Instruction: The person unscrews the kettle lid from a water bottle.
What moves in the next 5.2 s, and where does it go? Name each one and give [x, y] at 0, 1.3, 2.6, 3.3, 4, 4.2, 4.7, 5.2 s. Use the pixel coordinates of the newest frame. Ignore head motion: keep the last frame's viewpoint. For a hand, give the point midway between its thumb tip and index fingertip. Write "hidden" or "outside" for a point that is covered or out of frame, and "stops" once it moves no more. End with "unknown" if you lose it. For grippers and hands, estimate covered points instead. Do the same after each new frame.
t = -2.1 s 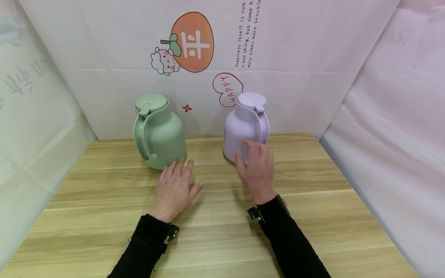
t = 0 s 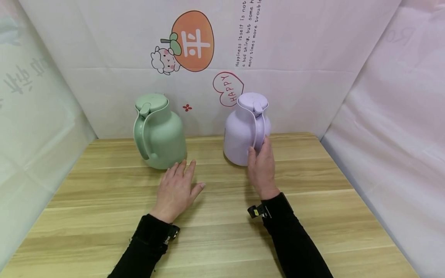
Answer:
purple kettle: [247, 134] [247, 141] [246, 149] [246, 148] [245, 150] [244, 150] [244, 152] [244, 154]
purple kettle lid: [253, 101] [253, 108] [252, 114] [251, 114] [249, 116] [249, 116] [248, 119] [248, 121]
right hand: [260, 140] [250, 150] [245, 148] [244, 150] [244, 150] [245, 151] [245, 153] [245, 155]

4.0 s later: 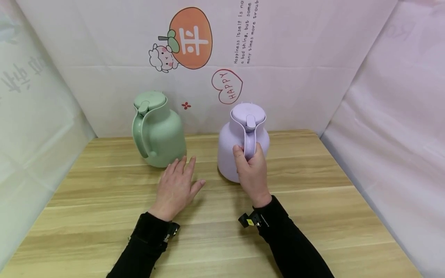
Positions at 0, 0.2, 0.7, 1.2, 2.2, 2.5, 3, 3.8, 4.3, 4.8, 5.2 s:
left hand: [203, 169] [203, 169] [203, 167] [207, 158] [254, 116] [263, 115] [266, 122] stops
right hand: [243, 148] [243, 148] [244, 151] [244, 153] [245, 152] [243, 153] [243, 152] [241, 157] [241, 154] stops

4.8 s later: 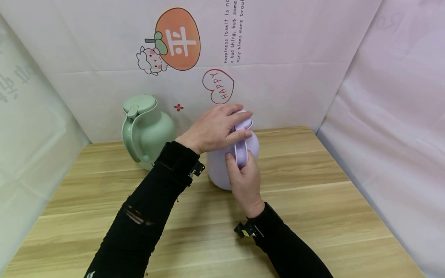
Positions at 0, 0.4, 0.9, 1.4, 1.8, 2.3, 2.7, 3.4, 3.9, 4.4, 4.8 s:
left hand: [255, 124] [255, 123] [257, 123] [258, 122] [259, 121] [258, 121] [259, 114] [256, 124] [256, 123] stops

